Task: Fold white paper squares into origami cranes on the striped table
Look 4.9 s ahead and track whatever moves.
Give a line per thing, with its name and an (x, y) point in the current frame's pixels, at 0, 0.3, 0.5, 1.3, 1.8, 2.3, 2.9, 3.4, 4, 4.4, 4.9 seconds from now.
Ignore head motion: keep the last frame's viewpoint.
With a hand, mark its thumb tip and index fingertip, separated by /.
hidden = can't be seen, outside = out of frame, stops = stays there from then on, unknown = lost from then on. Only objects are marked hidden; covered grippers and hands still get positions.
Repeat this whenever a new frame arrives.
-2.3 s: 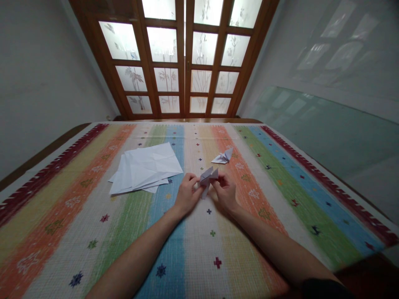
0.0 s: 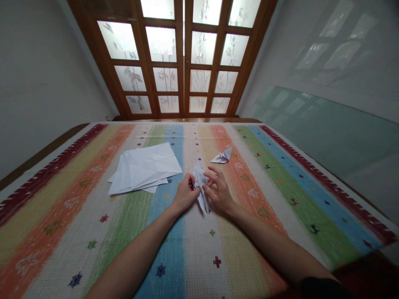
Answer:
white origami paper: (201, 184) (200, 184) (201, 184) (201, 182) (200, 177) (197, 173) (196, 175) (196, 181) (202, 189) (205, 190) (205, 185)
left hand: (200, 188)/(194, 184) (197, 187)/(194, 182) (198, 184)/(195, 178) (197, 182)/(197, 176) (199, 180)/(191, 174) (196, 179)/(189, 177) (194, 178)/(187, 176) (195, 179)/(188, 178) (204, 189)/(195, 188) (205, 191)/(195, 187) (205, 188)/(198, 182)
right hand: (204, 186)/(203, 176) (205, 183)/(202, 180) (206, 181)/(204, 179) (207, 186)/(211, 179) (201, 186)/(208, 176) (203, 185)/(209, 182) (205, 182)/(207, 185) (202, 187)/(205, 175) (202, 187)/(205, 186) (204, 182)/(208, 185) (208, 176)/(212, 182)

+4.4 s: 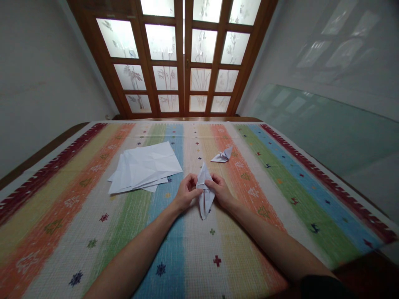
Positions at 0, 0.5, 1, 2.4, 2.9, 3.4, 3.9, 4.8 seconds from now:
white origami paper: (205, 189) (206, 184) (200, 182) (199, 181) (203, 181) (201, 180) (202, 176) (201, 180)
left hand: (205, 190)/(195, 186) (205, 187)/(198, 181) (197, 181)/(199, 178) (197, 178)/(190, 175) (201, 181)/(198, 171) (200, 182)/(199, 181) (203, 186)/(196, 172) (197, 180)/(193, 170)
right hand: (204, 181)/(208, 184) (208, 176)/(212, 181) (203, 187)/(206, 174) (200, 188)/(201, 179) (207, 178)/(209, 169) (208, 179)/(208, 178) (207, 179)/(211, 173) (203, 181)/(207, 176)

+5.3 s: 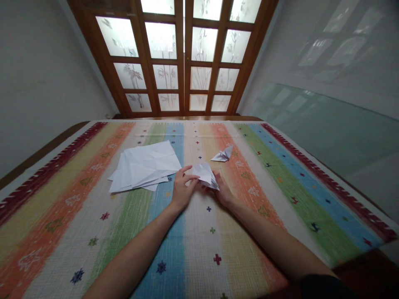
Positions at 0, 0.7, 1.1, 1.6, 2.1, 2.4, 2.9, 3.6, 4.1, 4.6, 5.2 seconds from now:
white origami paper: (204, 175) (200, 178) (203, 179) (212, 184) (215, 189) (211, 189) (209, 185) (200, 178) (204, 184) (201, 187) (203, 188)
left hand: (197, 179)/(199, 178) (189, 173)/(187, 175) (191, 174)/(186, 169) (200, 196)/(209, 185) (204, 205)/(210, 187) (198, 204)/(201, 200) (194, 200)/(194, 203) (183, 168)/(179, 167) (205, 195)/(204, 178) (202, 187)/(191, 168) (197, 180)/(187, 165)
right hand: (214, 172)/(204, 171) (212, 179)/(209, 174) (215, 171)/(214, 175) (216, 173)/(215, 174) (215, 174)/(213, 176) (215, 170)/(214, 172) (217, 177)/(217, 179) (216, 162)/(212, 164) (213, 175)/(220, 158) (206, 190)/(210, 173) (235, 212)/(230, 195)

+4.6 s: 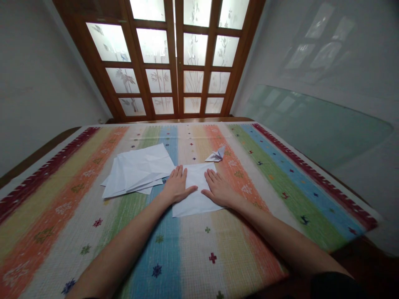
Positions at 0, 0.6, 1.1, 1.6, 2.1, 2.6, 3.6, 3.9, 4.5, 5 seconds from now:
white origami paper: (197, 188) (199, 188) (198, 188) (196, 170) (191, 186) (192, 188) (150, 159) (145, 163) stops
white paper crane: (216, 155) (216, 155) (216, 155) (216, 155) (216, 155) (216, 155) (216, 155) (215, 154) (216, 154) (196, 169)
left hand: (197, 188)/(186, 170) (192, 182)/(183, 167) (190, 179)/(182, 166) (182, 177)/(180, 178) (176, 178)/(176, 181) (177, 176)/(175, 165) (133, 166)/(133, 174) (128, 169)/(119, 162) (158, 171)/(152, 161) (196, 179)/(191, 165)
right hand: (201, 191)/(205, 174) (230, 210)/(225, 195) (218, 196)/(217, 191) (215, 173)/(216, 174) (212, 196)/(211, 191) (211, 174)/(211, 174) (221, 152)/(226, 149) (213, 157)/(219, 145) (214, 163)/(209, 155) (198, 176)/(196, 176)

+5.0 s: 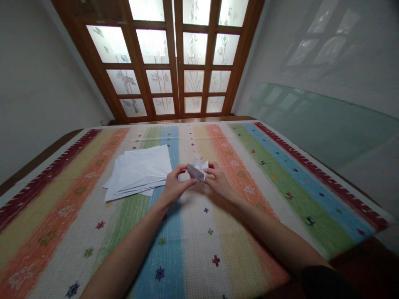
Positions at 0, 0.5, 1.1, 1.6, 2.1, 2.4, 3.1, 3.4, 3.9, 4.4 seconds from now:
white paper crane: (198, 171) (196, 173) (197, 173) (196, 174) (195, 174) (194, 176) (197, 178) (196, 179) (195, 183) (194, 179)
left hand: (198, 180)/(193, 166) (194, 175)/(191, 173) (198, 179)/(194, 182) (199, 184)/(196, 179) (197, 182)/(191, 181) (195, 182)/(188, 177) (196, 185)/(188, 172) (195, 184)/(193, 177) (193, 184)/(191, 183) (197, 183)/(198, 186)
right hand: (200, 177)/(198, 177) (197, 182)/(197, 183) (199, 179)/(206, 180) (201, 179)/(200, 177) (197, 183)/(198, 180) (200, 179)/(201, 179) (198, 184)/(203, 174) (199, 181)/(202, 178) (198, 182)/(201, 181) (200, 182)/(201, 181)

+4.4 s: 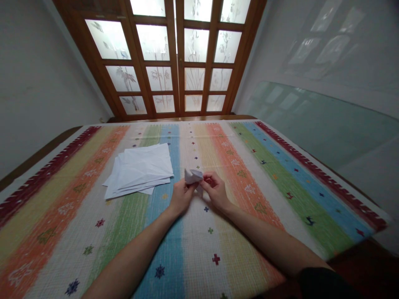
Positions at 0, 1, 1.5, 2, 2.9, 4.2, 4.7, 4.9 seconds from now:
white paper crane: (195, 178) (198, 182) (196, 187) (196, 183) (199, 192) (198, 181) (199, 174) (202, 179)
left hand: (197, 182)/(198, 185) (195, 180)/(193, 173) (195, 182)/(190, 183) (202, 185)/(191, 180) (198, 184)/(196, 184) (193, 177)/(189, 178) (197, 186)/(191, 173) (197, 186)/(193, 171)
right hand: (200, 181)/(201, 180) (199, 180)/(201, 185) (197, 186)/(204, 188) (196, 188)/(203, 188) (200, 180)/(203, 187) (202, 180)/(205, 171) (204, 176)/(208, 170) (200, 179)/(202, 173)

